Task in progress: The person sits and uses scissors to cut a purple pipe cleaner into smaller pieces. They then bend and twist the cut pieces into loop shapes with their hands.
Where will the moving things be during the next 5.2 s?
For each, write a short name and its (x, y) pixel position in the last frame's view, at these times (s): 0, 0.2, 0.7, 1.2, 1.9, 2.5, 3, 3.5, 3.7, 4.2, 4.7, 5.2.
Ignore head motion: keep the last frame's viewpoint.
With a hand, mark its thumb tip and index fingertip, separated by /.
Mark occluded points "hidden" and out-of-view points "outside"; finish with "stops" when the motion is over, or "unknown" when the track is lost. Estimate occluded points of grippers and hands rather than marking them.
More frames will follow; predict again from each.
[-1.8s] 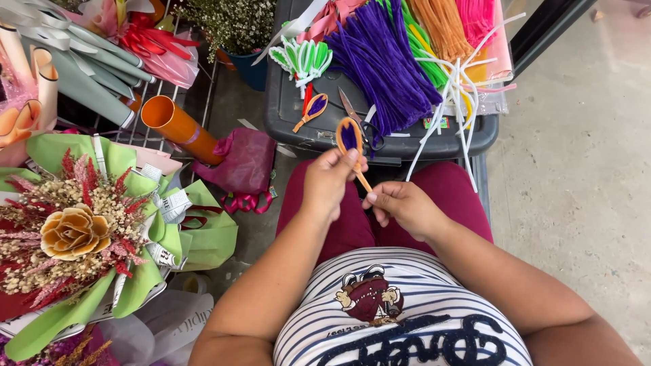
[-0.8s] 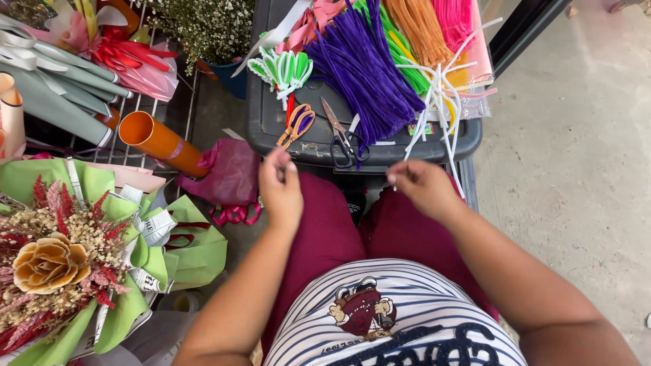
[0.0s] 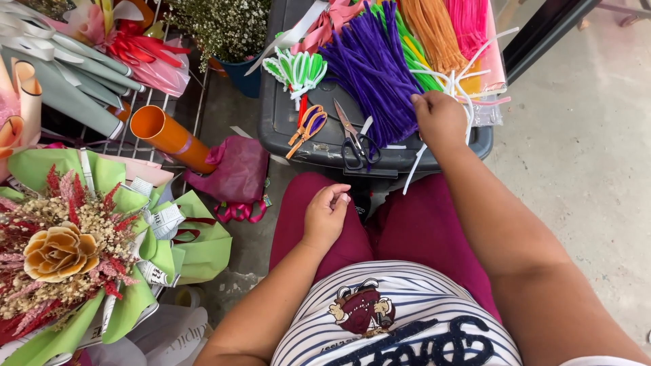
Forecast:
bunch of purple pipe cleaners: hidden hidden (306, 159) (310, 167) (344, 147) (348, 151) (330, 168) (388, 154) (399, 170) (393, 198) (329, 195) (317, 192)
left hand: (343, 197)/(349, 188) (344, 198)/(350, 190) (324, 168)/(337, 166) (323, 173)/(333, 170) (352, 153)/(364, 148) (357, 157)/(371, 152) (305, 118)/(330, 114) (386, 162)/(402, 176) (405, 168)/(408, 201) (397, 201)/(391, 227) (329, 200)/(343, 219) (319, 196)/(334, 212)
right hand: (413, 98)/(417, 105) (416, 131)/(414, 135) (359, 214)/(358, 214) (383, 134)/(382, 131) (360, 227)/(355, 219) (363, 219)/(360, 228) (365, 227)/(362, 234) (413, 172)/(425, 131) (412, 167)/(416, 151) (399, 195)/(399, 185) (367, 126)/(364, 110) (355, 104)/(360, 76)

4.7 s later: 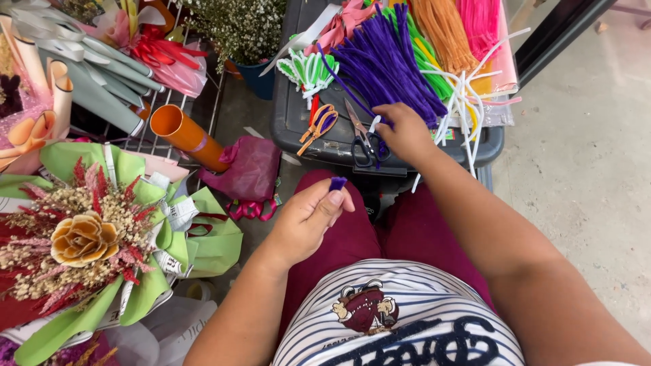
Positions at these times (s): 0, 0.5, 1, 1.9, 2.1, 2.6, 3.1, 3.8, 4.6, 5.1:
bunch of purple pipe cleaners: (337, 185) (326, 183) (333, 125) (388, 211) (386, 213) (396, 173) (409, 183) (370, 151) (340, 139) (323, 126)
left hand: (337, 189)/(351, 208) (327, 186)/(342, 203) (346, 136)/(347, 114) (393, 218)/(392, 229) (390, 220)/(389, 231) (392, 180)/(394, 184) (404, 191)/(400, 219) (331, 69)/(354, 93) (233, 90)/(253, 108) (196, 102)/(230, 106)
right hand: (377, 124)/(374, 108) (365, 103)/(370, 75) (343, 212)/(338, 176) (438, 149)/(443, 135) (431, 149)/(438, 143) (403, 181)/(420, 172) (409, 188)/(420, 167) (391, 181)/(368, 178) (465, 147)/(473, 139) (461, 130)/(470, 125)

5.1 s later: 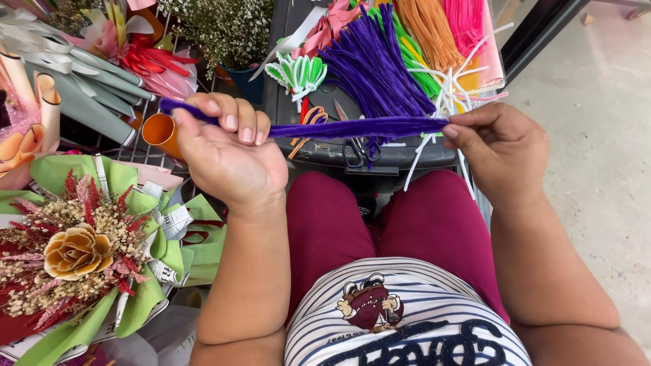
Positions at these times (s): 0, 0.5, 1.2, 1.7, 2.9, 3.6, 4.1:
bunch of purple pipe cleaners: (308, 130) (399, 166) (411, 193) (413, 211) (335, 161) (340, 175) (342, 183)
left hand: (178, 112)/(213, 114) (399, 154)/(410, 141) (423, 216)/(419, 207) (431, 192)/(425, 207) (256, 109)/(273, 112) (366, 206)/(362, 209) (335, 190)/(341, 213)
right hand: (447, 127)/(456, 122) (412, 168)/(418, 146) (420, 198)/(431, 174) (423, 189)/(424, 161) (369, 165)/(379, 195) (369, 199)/(384, 214) (366, 141)/(365, 123)

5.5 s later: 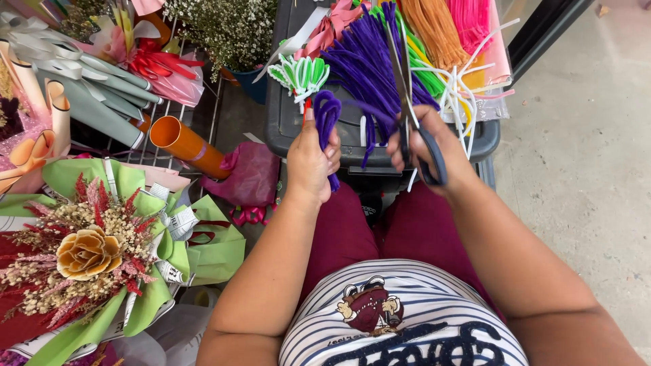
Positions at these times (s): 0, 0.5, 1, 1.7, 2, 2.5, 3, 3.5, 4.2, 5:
dark-handled scissors: (408, 114) (415, 96) (486, 81) (505, 61) (520, 62) (404, 198) (393, 214) (400, 202) (399, 212) (432, 146)
bunch of purple pipe cleaners: (327, 132) (318, 129) (327, 132) (324, 137) (329, 136) (337, 138) (345, 144) (367, 155) (376, 182) (307, 139)
long purple pipe cleaners: (371, 111) (371, 110) (396, 118) (416, 112) (413, 114) (408, 115) stops
left hand: (307, 112)/(335, 145) (296, 112)/(326, 142) (310, 113)/(334, 142) (306, 118)/(331, 146) (310, 117)/(337, 148) (315, 124)/(348, 155) (321, 129)/(357, 162) (337, 148)/(365, 172) (352, 173)/(364, 186) (316, 131)/(314, 132)
right hand: (411, 137)/(404, 116) (411, 104)/(397, 98) (471, 77)/(469, 79) (490, 59)/(486, 61) (500, 60)/(497, 52) (423, 243)/(389, 205) (415, 255)/(378, 221) (434, 245)/(371, 210) (446, 256)/(387, 234) (460, 178)/(404, 155)

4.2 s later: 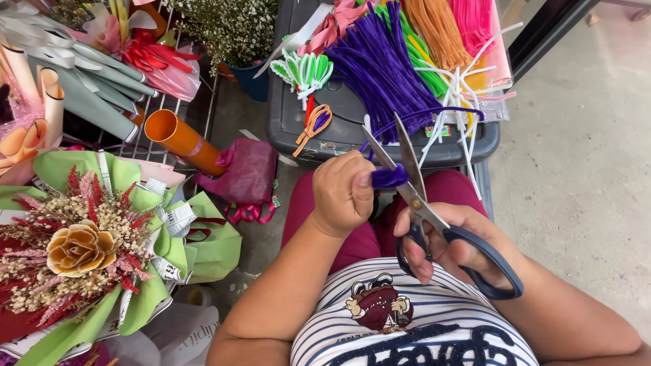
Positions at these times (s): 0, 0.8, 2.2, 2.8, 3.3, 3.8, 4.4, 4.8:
dark-handled scissors: (418, 207) (449, 144) (441, 121) (402, 140) (433, 141) (509, 128) (523, 131) (552, 125)
bunch of purple pipe cleaners: (384, 179) (305, 135) (404, 139) (391, 150) (334, 122) (360, 113) (352, 122) (352, 122)
long purple pipe cleaners: (422, 112) (422, 112) (422, 112) (422, 112) (422, 112) (422, 112) (432, 109) (444, 99)
left hand: (362, 170)/(372, 183) (317, 127)/(314, 128) (406, 129)/(404, 127) (399, 146)/(396, 146) (335, 108)/(336, 120) (363, 122)/(353, 106) (372, 134)/(375, 138) (364, 157)/(366, 154)
right hand: (462, 252)/(397, 231) (471, 176)/(412, 153) (409, 151)/(427, 128) (392, 168)/(407, 137) (410, 167)/(429, 143) (472, 152)/(499, 133) (493, 150)/(506, 135) (511, 147)/(540, 130)

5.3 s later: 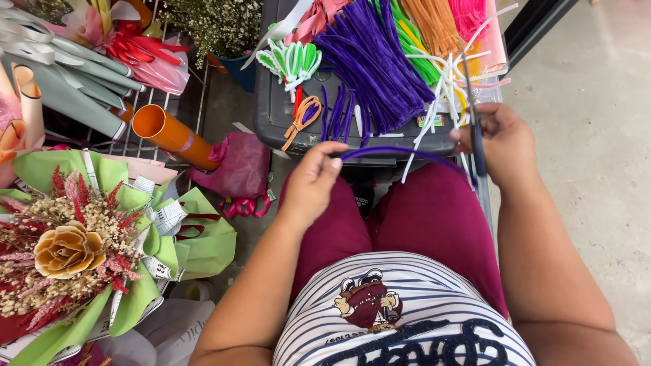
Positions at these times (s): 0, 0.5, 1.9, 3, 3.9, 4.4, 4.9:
dark-handled scissors: (474, 120) (468, 110) hidden (467, 132) stops
long purple pipe cleaners: (402, 150) (255, 155) (230, 227) (382, 196) hidden hidden hidden
left hand: (337, 162)/(346, 150) (271, 190)/(272, 163) (256, 165)/(266, 156) (374, 181)/(376, 191) (299, 110)/(331, 113) (178, 92)/(201, 93) (240, 96)/(251, 97)
right hand: (455, 134)/(476, 112) (469, 121)/(488, 110) (440, 59)/(442, 64) (401, 172)/(410, 146) (369, 185)/(353, 179) (410, 171)/(402, 165) (424, 241)/(419, 211)

